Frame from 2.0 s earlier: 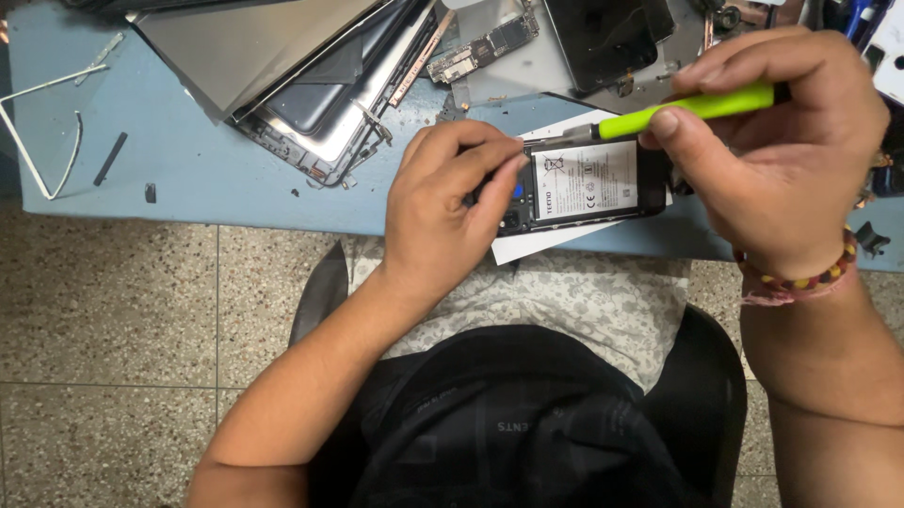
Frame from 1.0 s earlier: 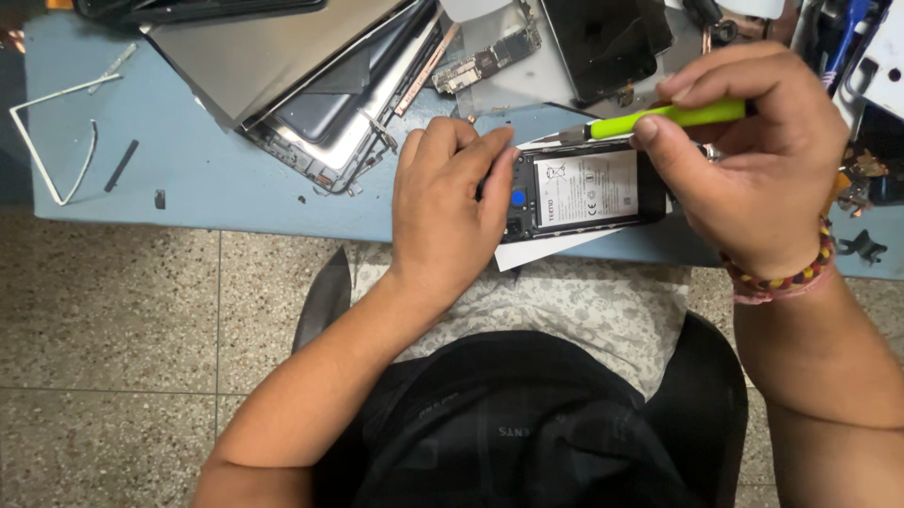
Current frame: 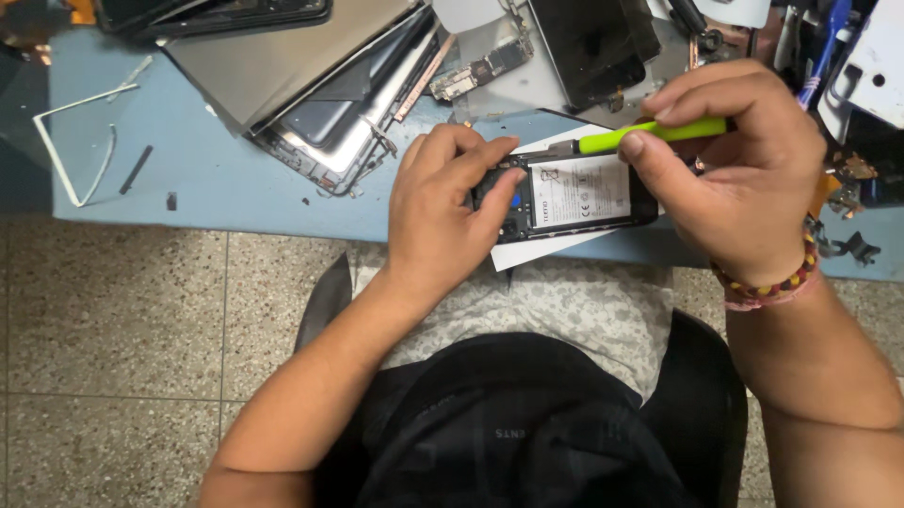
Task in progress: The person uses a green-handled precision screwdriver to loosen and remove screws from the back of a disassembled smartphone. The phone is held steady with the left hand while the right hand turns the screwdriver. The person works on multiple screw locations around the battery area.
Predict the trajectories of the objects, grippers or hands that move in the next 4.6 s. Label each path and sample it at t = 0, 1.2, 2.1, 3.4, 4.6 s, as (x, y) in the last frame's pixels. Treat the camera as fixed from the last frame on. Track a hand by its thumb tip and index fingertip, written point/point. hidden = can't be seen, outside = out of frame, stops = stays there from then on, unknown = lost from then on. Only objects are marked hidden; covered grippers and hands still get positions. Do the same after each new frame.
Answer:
left hand: (516, 179)/(509, 143) (521, 189)/(518, 171) stops
right hand: (637, 137)/(675, 111) (647, 152)/(684, 124) (641, 150)/(680, 124) (639, 154)/(676, 130) (640, 154)/(675, 134)

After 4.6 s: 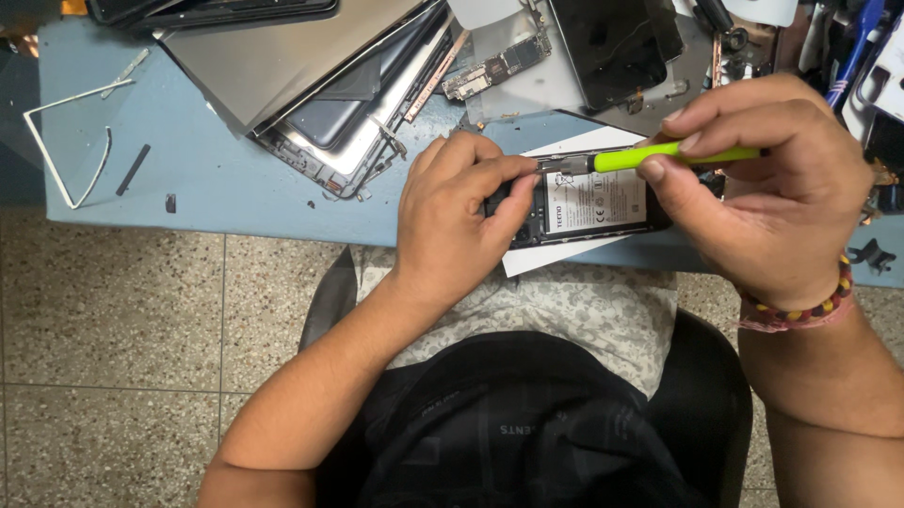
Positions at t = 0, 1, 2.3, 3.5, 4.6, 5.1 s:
green-handled precision screwdriver: (651, 157) (717, 224) (703, 240) (662, 208) (661, 205) (667, 210)
left hand: (531, 185)/(528, 169) (548, 209)/(541, 169) (548, 205)/(534, 168) (549, 229)/(553, 204) (544, 211)/(542, 192) (516, 190)/(531, 166)
right hand: (657, 157)/(696, 138) (724, 240)/(761, 222) (691, 263)/(720, 248) (674, 218)/(707, 202) (669, 214)/(708, 190) (674, 209)/(716, 191)

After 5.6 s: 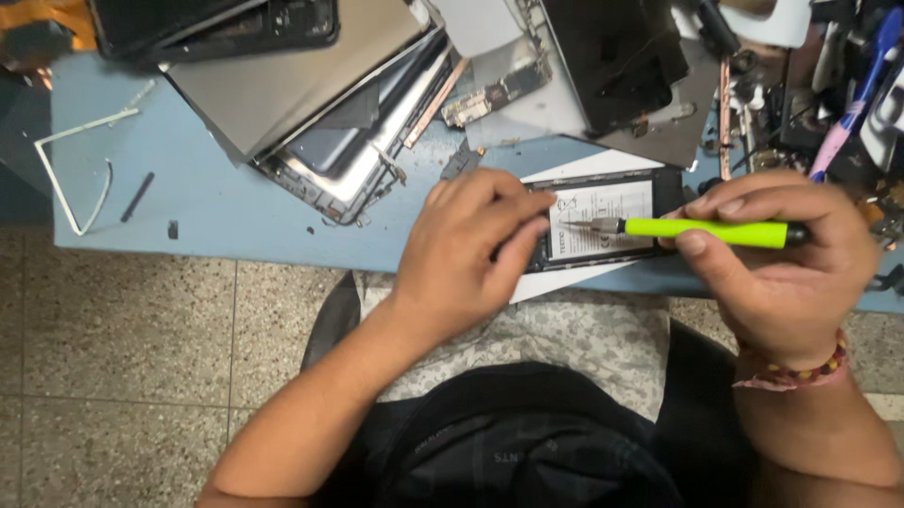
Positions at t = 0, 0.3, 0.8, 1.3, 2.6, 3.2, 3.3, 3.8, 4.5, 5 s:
green-handled precision screwdriver: (684, 230) (676, 232) (674, 209) (674, 180) (669, 197) (658, 205) (658, 205) (664, 202) (737, 249) (752, 285)
left hand: (539, 232)/(547, 203) (547, 243)/(554, 222) (525, 215)/(530, 185) (519, 216)/(526, 183) (530, 211)/(530, 188) (531, 216)/(534, 196) (532, 216)/(534, 198) (534, 225)/(538, 204) (548, 238)/(541, 187) (549, 240)/(542, 190)
right hand: (694, 230)/(736, 212) (692, 230)/(733, 210) (681, 208)/(724, 193) (675, 177)/(728, 166) (677, 195)/(728, 178) (660, 213)/(709, 178) (658, 216)/(705, 179) (662, 214)/(715, 171) (728, 260)/(789, 218) (732, 298)/(788, 261)

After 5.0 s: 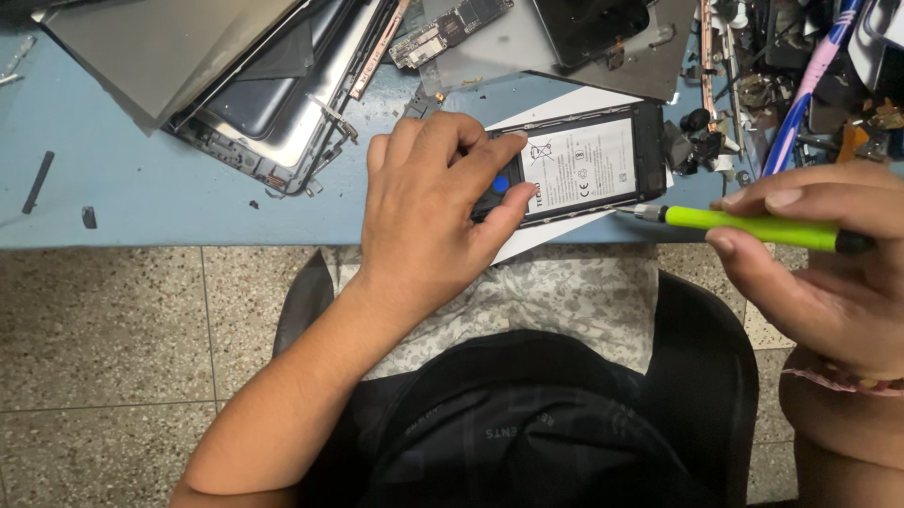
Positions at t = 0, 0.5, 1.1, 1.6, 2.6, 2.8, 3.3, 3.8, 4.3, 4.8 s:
green-handled precision screwdriver: (740, 226) (737, 224) (730, 225) (712, 228) (700, 213) (697, 210) (699, 206) (700, 211) (703, 204) (706, 205)
right hand: (719, 241)/(778, 196) (718, 239)/(771, 193) (713, 248)/(751, 197) (682, 260)/(698, 213) (680, 246)/(696, 202) (679, 243)/(688, 203) (689, 236)/(696, 204) (695, 237)/(696, 208) (685, 236)/(699, 196) (691, 236)/(708, 185)

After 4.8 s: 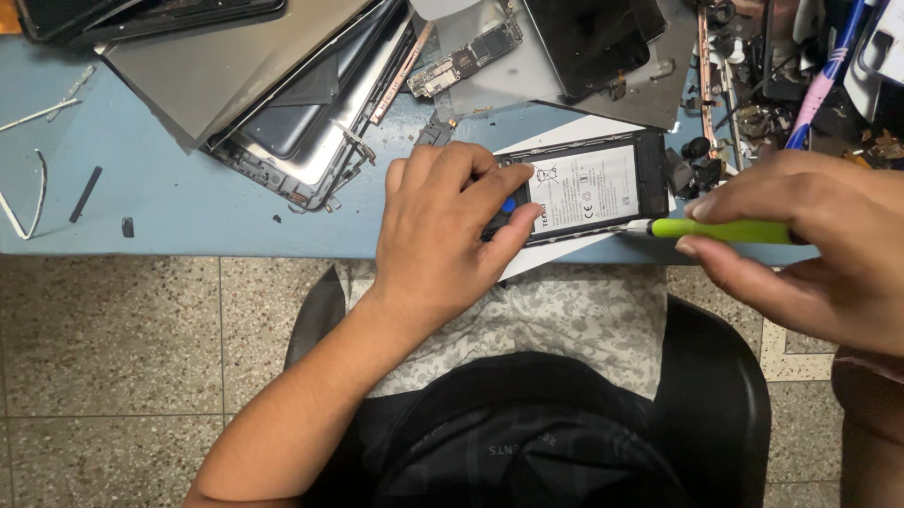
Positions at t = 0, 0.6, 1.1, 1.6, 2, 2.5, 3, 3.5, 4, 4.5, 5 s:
green-handled precision screwdriver: (709, 229) (742, 126) (738, 126) (734, 118) (737, 113) (741, 104) (738, 110) (731, 114) (734, 119) (733, 117) (739, 105)
left hand: (533, 217)/(526, 170) (520, 203)/(494, 124) (521, 205)/(504, 123) (522, 205)/(497, 119) (523, 205)/(499, 119) (523, 206)/(507, 126) (524, 206)/(515, 131) (521, 209)/(519, 143) (522, 208)/(521, 151) (522, 207)/(522, 158) (522, 207)/(523, 161)
right hand: (695, 258)/(710, 209) (718, 152)/(760, 90) (715, 149)/(749, 87) (710, 147)/(732, 88) (713, 150)/(709, 113) (732, 148)/(728, 119) (730, 141)/(735, 102) (721, 136)/(729, 98) (722, 153)/(724, 109) (719, 141)/(712, 107) (721, 135)/(733, 82)

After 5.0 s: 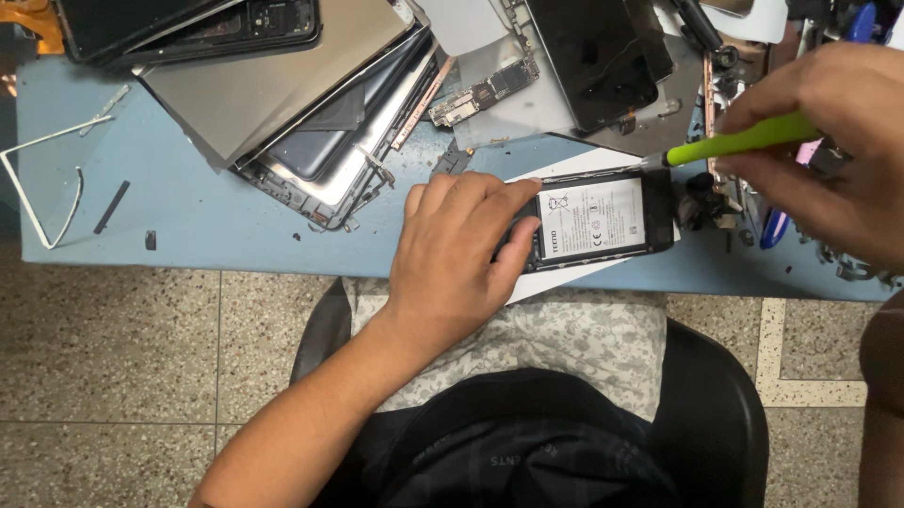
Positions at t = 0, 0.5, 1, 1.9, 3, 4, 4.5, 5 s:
green-handled precision screwdriver: (739, 141) (740, 143) (742, 142) (745, 153) (737, 141) (670, 183) stops
left hand: (530, 231)/(532, 187) (531, 231)/(534, 187) (533, 232)/(534, 189) (533, 231)/(535, 191) (534, 232)/(535, 192) (549, 237)/(541, 215) (550, 239)/(541, 216) (546, 238)/(539, 224)
right hand: (721, 168)/(733, 119) (718, 169)/(733, 113) (724, 160)/(738, 111) (724, 180)/(737, 137) (721, 168)/(724, 141) (684, 197)/(702, 169) (679, 203)/(697, 185) (684, 214)/(702, 186)

